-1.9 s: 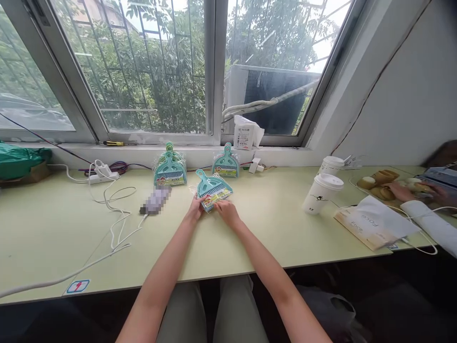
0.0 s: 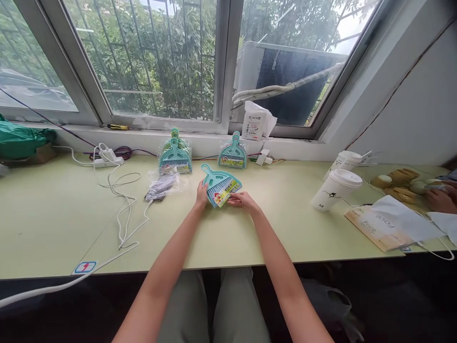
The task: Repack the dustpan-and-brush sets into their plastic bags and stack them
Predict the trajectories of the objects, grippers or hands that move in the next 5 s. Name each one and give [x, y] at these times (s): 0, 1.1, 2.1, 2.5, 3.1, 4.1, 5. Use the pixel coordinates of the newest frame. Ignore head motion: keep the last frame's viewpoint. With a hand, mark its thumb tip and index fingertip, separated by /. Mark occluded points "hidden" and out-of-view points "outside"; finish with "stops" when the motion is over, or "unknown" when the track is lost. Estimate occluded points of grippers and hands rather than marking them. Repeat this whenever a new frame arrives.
teal dustpan: [221, 187] [233, 196] [217, 197] [218, 196] [241, 202] [238, 195] [210, 182]
teal hand brush: [221, 186] [230, 193] [260, 203] [263, 204] [243, 201] [235, 197] [211, 182]
colorful paper label: [226, 193] [295, 192] [295, 192] [295, 192] [295, 192] [295, 192] [235, 206]
left hand: [208, 183]/[209, 179] [223, 185]/[227, 181] [203, 190]/[201, 192] [204, 191]/[203, 195] [225, 203]/[229, 199] unknown
right hand: [230, 195]/[229, 197] [241, 185]/[236, 187] [255, 196]/[257, 195] [258, 200]/[259, 198] [234, 197]/[234, 197] [234, 185]/[235, 184] [236, 198]/[234, 194]

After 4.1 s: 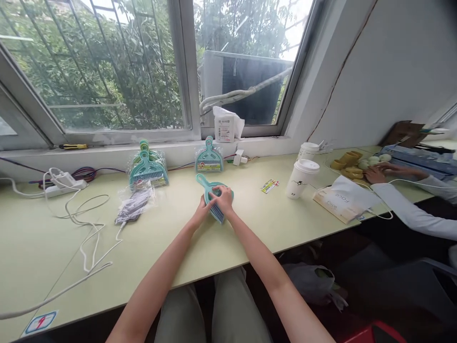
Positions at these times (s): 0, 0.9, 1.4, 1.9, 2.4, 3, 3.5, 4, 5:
teal dustpan: [218, 198] [189, 190] [198, 191] [205, 196] [206, 194] [204, 190] [208, 193] [205, 188] [220, 184]
teal hand brush: [216, 201] [190, 190] [198, 192] [205, 196] [205, 193] [204, 190] [208, 193] [205, 188] [219, 183]
colorful paper label: [269, 186] [216, 210] [226, 176] [210, 202] [211, 200] [210, 199] [213, 201] [210, 194] [222, 188]
clear plastic bag: [138, 201] [138, 201] [138, 201] [138, 201] [138, 201] [138, 201] [138, 201] [138, 201] [161, 207]
right hand: [213, 190]/[214, 188] [217, 202]/[215, 198] [233, 180]/[233, 178] [214, 194]/[224, 192] [213, 194]/[226, 195] [213, 196]/[219, 194] [216, 194]/[221, 194] [212, 191]/[213, 190] [221, 188]/[224, 186]

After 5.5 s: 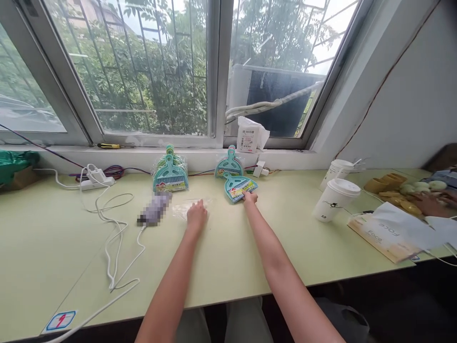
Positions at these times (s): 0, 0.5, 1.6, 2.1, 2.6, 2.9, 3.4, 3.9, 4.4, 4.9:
teal dustpan: [239, 188] [249, 188] [242, 216] [236, 210] [233, 216] [237, 211] [237, 206] [243, 196] stops
teal hand brush: [239, 187] [249, 187] [242, 216] [236, 210] [233, 216] [237, 210] [237, 205] [243, 195] stops
colorful paper label: [242, 191] [253, 192] [251, 218] [244, 211] [242, 216] [244, 213] [244, 211] [249, 207] stops
clear plastic bag: [191, 211] [193, 207] [189, 204] [188, 206] [191, 206] [192, 206] [208, 189] [234, 182] [237, 182] [237, 185]
left hand: [203, 208]/[203, 201] [205, 207]/[208, 206] [202, 210]/[207, 210] [207, 210]/[205, 212] unknown
right hand: [243, 191]/[246, 189] [249, 189]/[253, 188] [253, 217]/[253, 211] [247, 212]/[248, 207] [244, 218]/[244, 213] [245, 213]/[247, 209] [243, 211]/[246, 208] [249, 207]/[251, 203] stops

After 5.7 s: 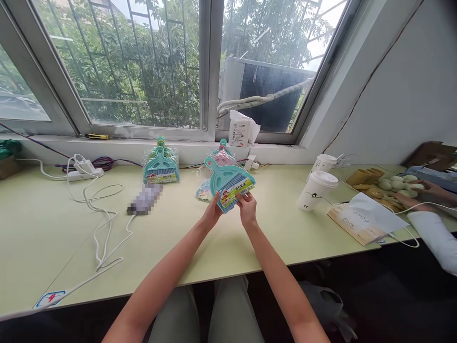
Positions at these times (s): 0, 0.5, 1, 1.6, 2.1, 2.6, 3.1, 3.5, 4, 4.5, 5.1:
teal dustpan: [231, 184] [232, 185] [234, 186] [234, 188] [217, 189] [226, 193] [251, 183] [245, 180] [227, 189] [224, 190] [225, 175]
teal hand brush: [231, 183] [232, 184] [234, 185] [234, 187] [217, 188] [226, 192] [251, 182] [245, 179] [227, 188] [224, 189] [225, 175]
colorful paper label: [236, 192] [237, 194] [238, 194] [237, 195] [219, 196] [225, 204] [247, 191] [242, 189] [226, 199] [223, 198] [224, 187]
clear plastic bag: [228, 177] [230, 181] [234, 184] [234, 188] [216, 191] [225, 195] [251, 184] [245, 181] [227, 190] [224, 191] [225, 177]
bagged teal dustpan set: [205, 191] [205, 191] [205, 191] [205, 191] [205, 191] [205, 191] [205, 191] [218, 189] [226, 184] [222, 186] [224, 172]
left hand: [222, 193]/[229, 190] [231, 199]/[227, 191] [230, 199]/[225, 192] [230, 202]/[226, 195] [208, 197]/[210, 195] unknown
right hand: [237, 193]/[240, 189] [239, 194]/[241, 191] [238, 195]/[242, 192] [237, 197]/[241, 192] [238, 200]/[240, 190] [236, 198]/[239, 193] [255, 194]/[259, 191] [251, 194]/[256, 191] [236, 198]/[241, 196] [233, 196]/[239, 189] [235, 189]/[238, 180]

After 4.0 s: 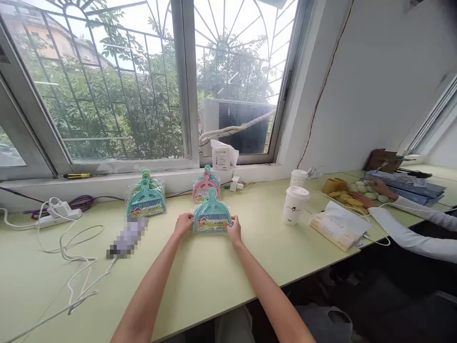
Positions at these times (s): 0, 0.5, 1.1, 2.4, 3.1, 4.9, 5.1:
teal dustpan: [212, 215] [210, 215] [209, 203] [205, 185] stops
teal hand brush: [212, 214] [210, 214] [209, 203] [205, 185] stops
colorful paper label: [212, 225] [210, 224] [209, 214] [205, 191] [205, 191] [205, 196] [205, 196]
clear plastic bag: [212, 216] [210, 216] [209, 205] [205, 186] stops
bagged teal dustpan set: [212, 210] [209, 211] [209, 197] [205, 179] [206, 180] hidden hidden
teal dustpan: [146, 201] [146, 201] [146, 201] [146, 201] [146, 201] [155, 196] [175, 198]
teal hand brush: [146, 201] [146, 201] [146, 201] [146, 201] [146, 201] [155, 196] [175, 198]
colorful paper label: [147, 212] [147, 212] [147, 212] [147, 212] [147, 212] [154, 206] [176, 208]
clear plastic bag: [146, 202] [146, 202] [146, 202] [146, 202] [146, 202] [154, 196] [173, 199]
left hand: [194, 221]/[196, 218] [204, 227]/[188, 212] [198, 216]/[190, 200] [196, 186]/[191, 180] [196, 187]/[193, 189] [149, 193]/[144, 193] [163, 201]/[161, 202]
right hand: [223, 222]/[228, 219] [221, 220]/[226, 212] [222, 213]/[224, 203] [216, 186]/[221, 182] [217, 184]/[218, 183] [192, 220]/[193, 226] [188, 225]/[189, 219]

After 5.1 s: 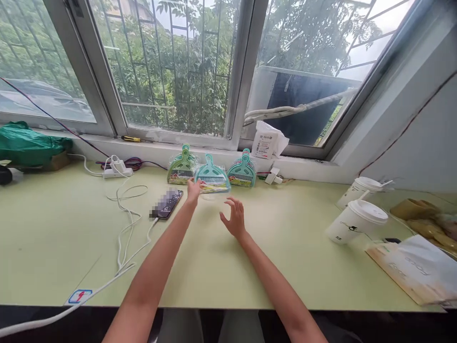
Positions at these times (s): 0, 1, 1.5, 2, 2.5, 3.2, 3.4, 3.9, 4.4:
teal dustpan: [212, 176] [227, 199] [237, 197] [235, 196] [232, 204] [229, 199] [217, 202] [222, 211] [249, 223]
teal hand brush: [212, 176] [227, 199] [237, 196] [235, 196] [232, 205] [251, 211] [261, 215] [268, 222] [243, 225]
colorful paper label: [213, 188] [232, 207] [243, 205] [241, 207] [293, 215] stops
clear plastic bag: [212, 178] [225, 201] [186, 192] [188, 209] stops
left hand: [202, 178]/[199, 178] [207, 195]/[211, 194] [165, 201]/[153, 195] [223, 198]/[224, 198] [222, 200]/[223, 202] [215, 199]/[219, 201] [205, 203]/[206, 204] [205, 205]/[207, 200] [233, 217]/[231, 218]
right hand: [224, 209]/[225, 203] [236, 209]/[241, 207] [243, 206]/[248, 205] [241, 207]/[244, 206] [262, 201]/[252, 207] [260, 200]/[253, 205] [263, 202]/[260, 204] [262, 215]/[265, 214] [242, 216]/[243, 214]

